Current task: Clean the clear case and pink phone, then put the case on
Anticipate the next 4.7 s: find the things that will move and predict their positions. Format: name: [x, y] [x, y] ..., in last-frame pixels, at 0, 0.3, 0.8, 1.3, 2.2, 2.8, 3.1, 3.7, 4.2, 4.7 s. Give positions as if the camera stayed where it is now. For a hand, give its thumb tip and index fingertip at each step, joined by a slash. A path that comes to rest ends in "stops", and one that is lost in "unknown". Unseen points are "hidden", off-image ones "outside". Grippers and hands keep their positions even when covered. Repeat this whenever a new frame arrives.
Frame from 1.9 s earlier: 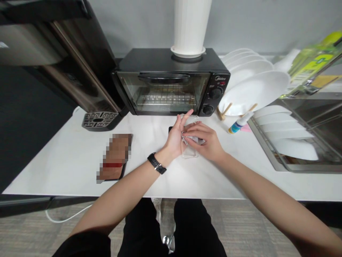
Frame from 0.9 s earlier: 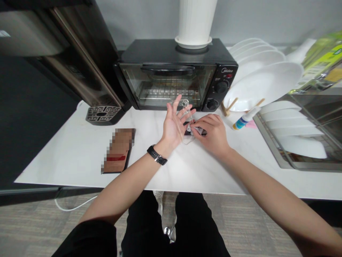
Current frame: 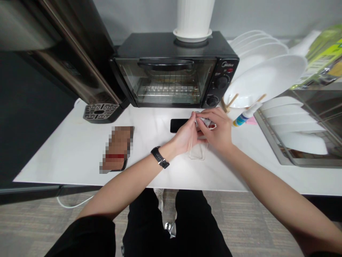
clear phone case: [197, 138] [194, 130] [179, 117] [184, 118] [197, 135] [182, 120] [180, 118] [198, 134] [194, 132] [184, 121]
small crumpled wipe: [205, 122] [197, 132] [193, 138] [197, 127] [204, 124] [193, 138] [195, 136] [207, 120] [198, 130] [196, 137]
left hand: [195, 111]/[211, 116] [185, 104]/[199, 101] [160, 97]/[172, 90] [165, 97]/[176, 89] [192, 110]/[205, 107] [163, 98]/[175, 91] [160, 98]/[172, 89] [191, 109]/[206, 110] [188, 110]/[202, 105] [167, 100]/[178, 93]
right hand: [198, 118]/[195, 117] [189, 128]/[185, 127] [183, 139]/[180, 138] [191, 124]/[189, 125] [195, 120]/[191, 118] [183, 141]/[180, 139] [188, 135]/[185, 136] [200, 116]/[198, 116] [190, 128]/[187, 129] [188, 136]/[186, 137]

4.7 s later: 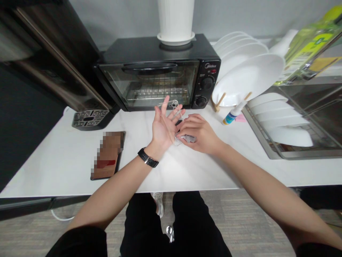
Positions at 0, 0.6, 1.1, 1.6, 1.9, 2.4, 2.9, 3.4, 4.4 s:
clear phone case: [174, 124] [189, 140] [183, 131] [169, 122] [176, 124] [191, 141] [180, 131] [173, 124] [188, 138]
small crumpled wipe: [186, 138] [194, 123] [185, 137] [184, 137] [188, 130] [194, 123] [184, 137] [184, 135] [190, 128]
left hand: [156, 104]/[167, 97] [185, 116]/[197, 120] [170, 109]/[182, 103] [149, 104]/[162, 96] [158, 103]/[171, 96] [186, 116]/[197, 122] [167, 108]/[180, 104] [154, 104]/[168, 98] [179, 114]/[193, 111]
right hand: [179, 138]/[177, 139] [189, 120]/[187, 120] [176, 137]/[175, 137] [179, 135]/[177, 137] [183, 128]/[181, 129] [187, 120]/[185, 121] [174, 137]/[173, 138] [180, 133]/[179, 136] [182, 126]/[180, 128]

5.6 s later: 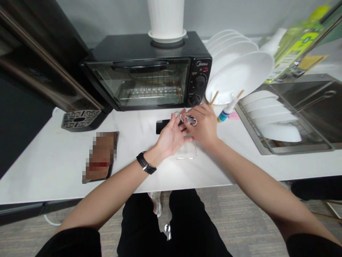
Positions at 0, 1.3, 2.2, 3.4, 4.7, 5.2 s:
clear phone case: [185, 136] [171, 124] [183, 137] [185, 137] [172, 127] [184, 139]
small crumpled wipe: [189, 120] [181, 128] [184, 126] [189, 120] [181, 130] [190, 121]
left hand: [173, 113]/[187, 110] [151, 104]/[163, 97] [171, 113]/[186, 111] [172, 112]/[186, 112] [156, 105]/[171, 101] [178, 113]/[192, 118]
right hand: [185, 116]/[182, 117] [176, 126]/[175, 128] [176, 125]/[174, 128] [185, 117]/[183, 118] [178, 128]/[177, 130] [185, 118]/[183, 120]

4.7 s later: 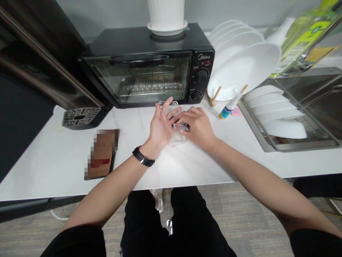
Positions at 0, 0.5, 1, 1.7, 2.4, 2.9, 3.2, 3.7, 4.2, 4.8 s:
clear phone case: [173, 124] [185, 136] [180, 131] [173, 125] [184, 136] [180, 132] [168, 123] [170, 119] [186, 136] [169, 123]
small crumpled wipe: [182, 127] [191, 117] [180, 133] [180, 133] [191, 118] [181, 132] [178, 137] [181, 128] [190, 117] [178, 135]
left hand: [156, 101]/[172, 97] [179, 109]/[193, 114] unknown
right hand: [179, 125]/[178, 127] [186, 115]/[184, 116] [173, 132]/[171, 135] [174, 132]/[171, 134] [185, 116]/[182, 117] [173, 130]/[172, 132] [170, 140]/[168, 140] [176, 126]/[177, 128] [182, 114]/[181, 116] [170, 138]/[164, 136]

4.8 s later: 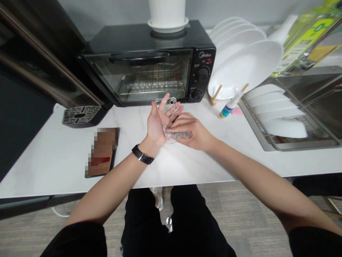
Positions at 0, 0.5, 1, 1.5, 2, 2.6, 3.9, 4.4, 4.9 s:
clear phone case: [169, 121] [172, 121] [178, 126] [183, 127] [180, 125] [173, 121] [183, 131] [185, 132] [185, 134]
small crumpled wipe: [178, 134] [179, 132] [179, 126] [188, 128] [182, 136] [178, 146] [194, 139] [189, 149] [190, 138]
left hand: [153, 99]/[168, 94] [156, 97]/[171, 92] [164, 100]/[178, 92] [175, 101]/[184, 88] [171, 99]/[183, 91] [159, 94]/[170, 85] [192, 133]/[184, 121] [193, 130]/[186, 120] [177, 108]/[184, 108]
right hand: [171, 137]/[165, 135] [167, 139]/[167, 136] [170, 128]/[172, 127] [179, 127]/[180, 124] [171, 128]/[173, 131] [170, 139]/[168, 140] [191, 138]/[186, 135] [193, 145]/[187, 146] [193, 135]/[187, 134]

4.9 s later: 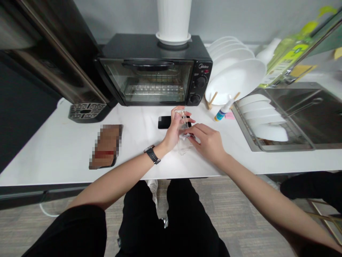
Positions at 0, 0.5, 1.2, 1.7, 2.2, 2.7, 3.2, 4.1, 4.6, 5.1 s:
clear phone case: [183, 131] [185, 135] [182, 137] [179, 134] [180, 135] [186, 135] [178, 132] [179, 130] [197, 128] [190, 122]
small crumpled wipe: [188, 136] [187, 129] [186, 126] [177, 138] [176, 141] [185, 127] [175, 139] [176, 144] [197, 134] [207, 117]
pink phone with black screen: [172, 122] [172, 122] [172, 122] [172, 122] [172, 122] [172, 122] [170, 114] stops
left hand: [178, 109]/[184, 109] [178, 108]/[188, 115] [181, 110]/[198, 113] [175, 110]/[190, 109] [175, 110]/[191, 109] [178, 115]/[192, 113] [174, 110]/[189, 108] [179, 110]/[184, 103] [202, 144]/[207, 118] [189, 126]/[194, 122]
right hand: [190, 133]/[186, 132] [191, 134]/[186, 135] [183, 122]/[181, 123] [179, 133]/[172, 133] [175, 136]/[173, 138] [184, 128]/[180, 131] [176, 134]/[175, 137] [171, 137]/[175, 137] [196, 128]/[197, 129] [204, 114]/[203, 112]

